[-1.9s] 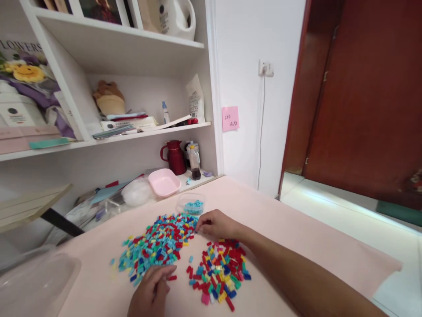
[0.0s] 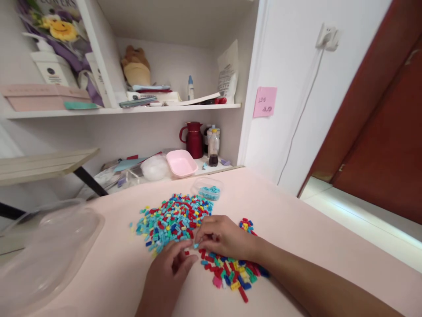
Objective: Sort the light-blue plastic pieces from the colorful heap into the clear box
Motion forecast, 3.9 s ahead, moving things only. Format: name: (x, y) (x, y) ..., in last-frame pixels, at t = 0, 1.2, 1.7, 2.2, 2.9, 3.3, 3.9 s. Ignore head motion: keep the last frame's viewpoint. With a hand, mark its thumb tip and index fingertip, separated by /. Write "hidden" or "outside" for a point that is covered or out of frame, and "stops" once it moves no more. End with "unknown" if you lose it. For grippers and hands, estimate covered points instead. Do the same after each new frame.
small light-blue plastic piece: (196, 246) (197, 239) (222, 186) hidden hidden hidden hidden
left hand: (192, 256)/(192, 247) (183, 246)/(184, 249) (174, 240)/(177, 250) (175, 243)/(177, 251) (181, 248)/(186, 251) stops
right hand: (200, 248)/(195, 246) (201, 242)/(198, 240) (223, 188)/(224, 188) (223, 195)/(217, 194) (213, 225)/(199, 215) (216, 221)/(204, 215) (217, 226)/(210, 227)

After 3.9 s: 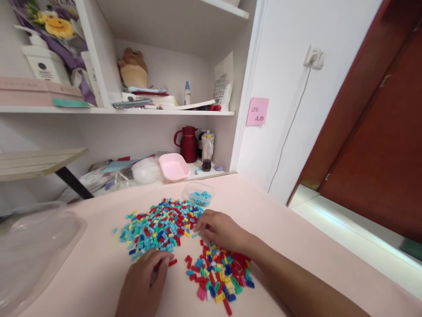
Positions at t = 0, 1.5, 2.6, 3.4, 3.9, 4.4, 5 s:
left hand: (169, 258)/(174, 261) (146, 249)/(151, 246) (157, 263)/(170, 260) (152, 267)/(163, 260) (160, 276)/(175, 267) (161, 275)/(175, 268) (131, 271)/(142, 257)
right hand: (206, 233)/(198, 234) (192, 224)/(182, 226) (197, 248)/(184, 241) (206, 232)/(192, 233) (199, 249)/(187, 254) (200, 237)/(188, 237) (200, 249)/(186, 257)

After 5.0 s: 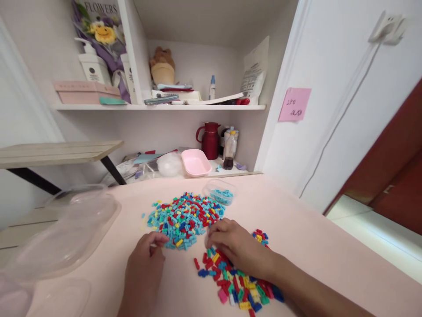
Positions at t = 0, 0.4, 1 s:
left hand: (157, 252)/(166, 241) (173, 250)/(184, 243) (185, 259)/(198, 240)
right hand: (221, 245)/(208, 250) (215, 252)/(200, 251) (216, 253)/(198, 244)

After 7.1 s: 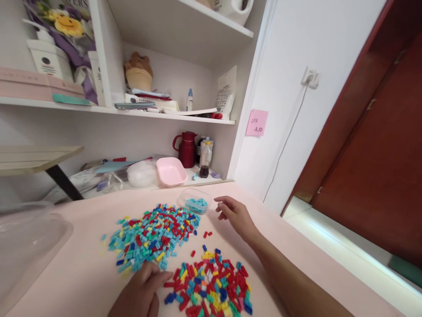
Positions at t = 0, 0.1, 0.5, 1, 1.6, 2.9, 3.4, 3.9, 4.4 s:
right hand: (219, 203)/(215, 201) (212, 215)/(209, 217) (206, 271)/(198, 267) (205, 269)/(196, 266) (202, 270)/(197, 270) (210, 232)/(203, 233) (205, 238)/(197, 241) (202, 235)/(190, 234) (203, 236)/(192, 239)

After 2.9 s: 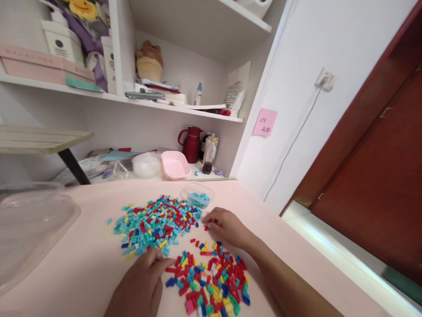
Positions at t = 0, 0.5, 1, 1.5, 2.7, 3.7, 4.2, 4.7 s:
left hand: (158, 272)/(176, 265) (161, 273)/(177, 265) (160, 274)/(175, 265) (161, 273)/(175, 264) (164, 273)/(175, 267) (165, 286)/(183, 271) unknown
right hand: (211, 226)/(204, 225) (207, 230)/(198, 233) (204, 228)/(192, 225) (205, 228)/(194, 231) (201, 242)/(191, 242) (199, 233)/(189, 229) (198, 238)/(186, 233) (198, 240)/(186, 239)

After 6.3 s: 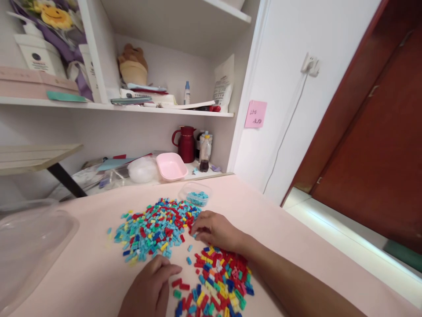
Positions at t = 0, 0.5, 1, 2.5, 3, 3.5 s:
small light-blue plastic piece: (196, 234) (205, 190) hidden hidden hidden hidden
right hand: (198, 239)/(191, 236) (208, 194)/(204, 188) (215, 201)/(209, 199) (210, 185)/(204, 182) (215, 218)/(209, 217) (211, 267)/(201, 234)

